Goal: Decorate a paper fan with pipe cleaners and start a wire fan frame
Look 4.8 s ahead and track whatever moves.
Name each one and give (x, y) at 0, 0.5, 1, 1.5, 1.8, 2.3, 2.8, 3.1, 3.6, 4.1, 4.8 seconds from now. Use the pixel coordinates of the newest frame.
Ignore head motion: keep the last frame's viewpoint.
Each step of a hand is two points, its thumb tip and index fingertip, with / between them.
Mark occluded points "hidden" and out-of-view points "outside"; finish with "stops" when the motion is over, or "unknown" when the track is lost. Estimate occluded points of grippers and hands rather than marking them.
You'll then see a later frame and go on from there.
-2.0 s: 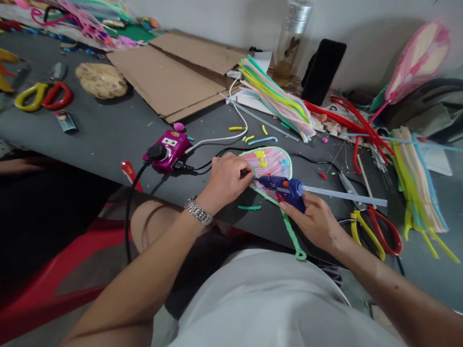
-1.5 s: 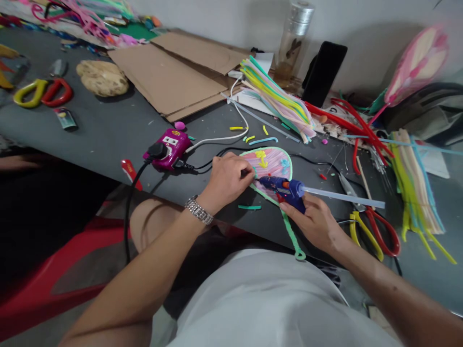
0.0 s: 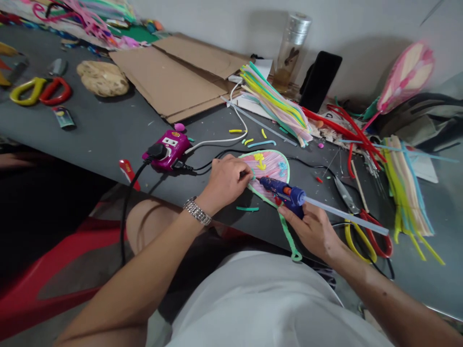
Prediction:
blue hot glue gun: (287, 194) (282, 195) (282, 196) (281, 197) (279, 197) (281, 199) (281, 198) (279, 198) (283, 200) (352, 187) (413, 221)
right hand: (280, 207)/(282, 211) (278, 207)/(281, 210) (278, 208)/(284, 213) (278, 210)/(286, 215) (278, 210)/(287, 215) (280, 211)/(285, 214) (279, 211)/(284, 214) (278, 211)/(283, 213) (281, 212)/(288, 218) (337, 207)/(328, 206) unknown

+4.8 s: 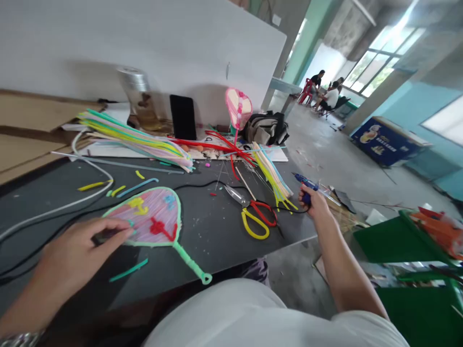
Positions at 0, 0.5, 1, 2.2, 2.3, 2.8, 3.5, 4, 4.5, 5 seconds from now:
blue hot glue gun: (281, 190) (304, 190) stops
thin wooden stick: (244, 181) (244, 181) (244, 176) (112, 200) (113, 203) (133, 205) (151, 199) (154, 203) stops
left hand: (125, 227)/(124, 233) (116, 228)/(120, 228) (102, 235)/(123, 231) (100, 245)/(123, 231) (100, 245)/(123, 231) (97, 246)/(122, 233) (96, 244)/(122, 232) (98, 244)/(120, 231) (110, 242)/(129, 232) (112, 241)/(129, 232)

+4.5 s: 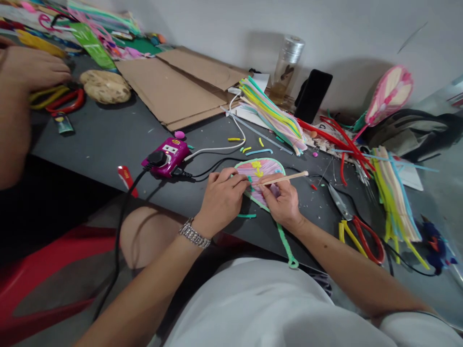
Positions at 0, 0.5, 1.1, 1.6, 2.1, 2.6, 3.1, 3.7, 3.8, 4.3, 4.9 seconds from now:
thin wooden stick: (284, 178) (281, 176) (284, 177) (281, 179) (280, 180) (285, 176) (286, 177) (288, 160) (275, 168) (263, 206) (264, 207)
right hand: (261, 185)/(259, 187) (259, 184)/(255, 186) (260, 186)/(257, 187) (260, 188)/(256, 189) (259, 189)/(255, 189) (261, 186)/(259, 188) (261, 184)/(257, 185) (272, 180)/(275, 182) (274, 190)/(276, 185) (278, 224)/(266, 213) (275, 221)/(264, 212)

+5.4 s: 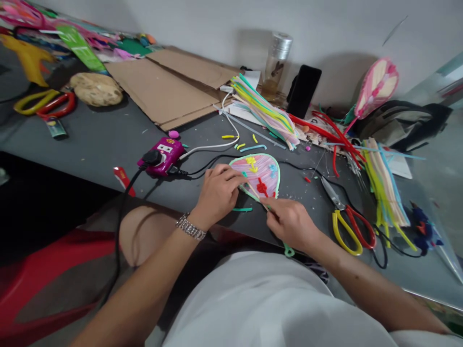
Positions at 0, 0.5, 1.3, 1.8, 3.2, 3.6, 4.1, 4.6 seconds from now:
pink pipe-cleaner fan with green rim and handle: (258, 177) (258, 177) (258, 177) (258, 177) (258, 177) (258, 177) (261, 172) (250, 157)
thin wooden stick: (258, 199) (259, 200) (267, 197) (267, 197) (357, 192) stops
left hand: (236, 183)/(248, 182) (236, 185)/(248, 183) (233, 184)/(246, 181) (233, 185)/(246, 181) (248, 233)/(250, 236) (253, 234)/(252, 234) (290, 218)/(275, 215) (281, 215)/(270, 208)
right hand: (272, 212)/(262, 205) (275, 216)/(263, 209) (281, 212)/(268, 206) (284, 210)/(271, 202) (312, 220)/(313, 223) (283, 243)/(289, 244) (277, 254)/(286, 251) (281, 260)/(284, 264)

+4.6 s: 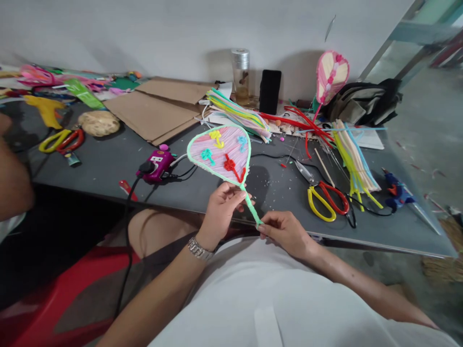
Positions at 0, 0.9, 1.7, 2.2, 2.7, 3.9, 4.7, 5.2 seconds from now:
pink pipe-cleaner fan with green rim and handle: (222, 153) (226, 155) (232, 157) (228, 159) (233, 164) (236, 164) (237, 167) (242, 167)
left hand: (249, 193)/(244, 191) (248, 197)/(245, 198) (249, 201)/(247, 203) (246, 197)/(243, 207) (247, 205)/(245, 218) (248, 204)/(247, 213) (245, 178)/(244, 170) (247, 183)/(248, 182)
right hand: (255, 229)/(262, 235) (249, 229)/(259, 235) (250, 232)/(258, 236) (260, 208)/(262, 208) (265, 158)/(264, 159) (268, 152)/(276, 149) (260, 160)/(268, 165) (264, 160)/(273, 167)

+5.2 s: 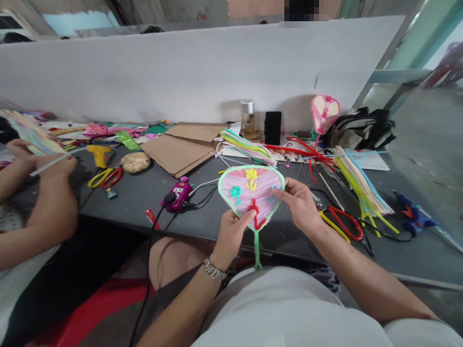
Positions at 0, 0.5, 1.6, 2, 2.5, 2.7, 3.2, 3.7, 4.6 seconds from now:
pink pipe-cleaner fan with green rim and handle: (252, 195) (255, 191) (255, 185) (257, 183) (249, 182) (249, 182) (249, 184) (248, 185) (245, 184)
left hand: (257, 210)/(258, 209) (248, 206)/(253, 217) (259, 226)/(252, 228) (249, 223)/(249, 223) stops
right hand: (271, 190)/(280, 194) (272, 189)/(274, 189) (283, 207)/(282, 208) (283, 211)/(282, 215) (273, 212)/(270, 213) (275, 216)/(273, 218) (282, 218)/(281, 224) (278, 218)/(277, 226) (266, 218)/(271, 226)

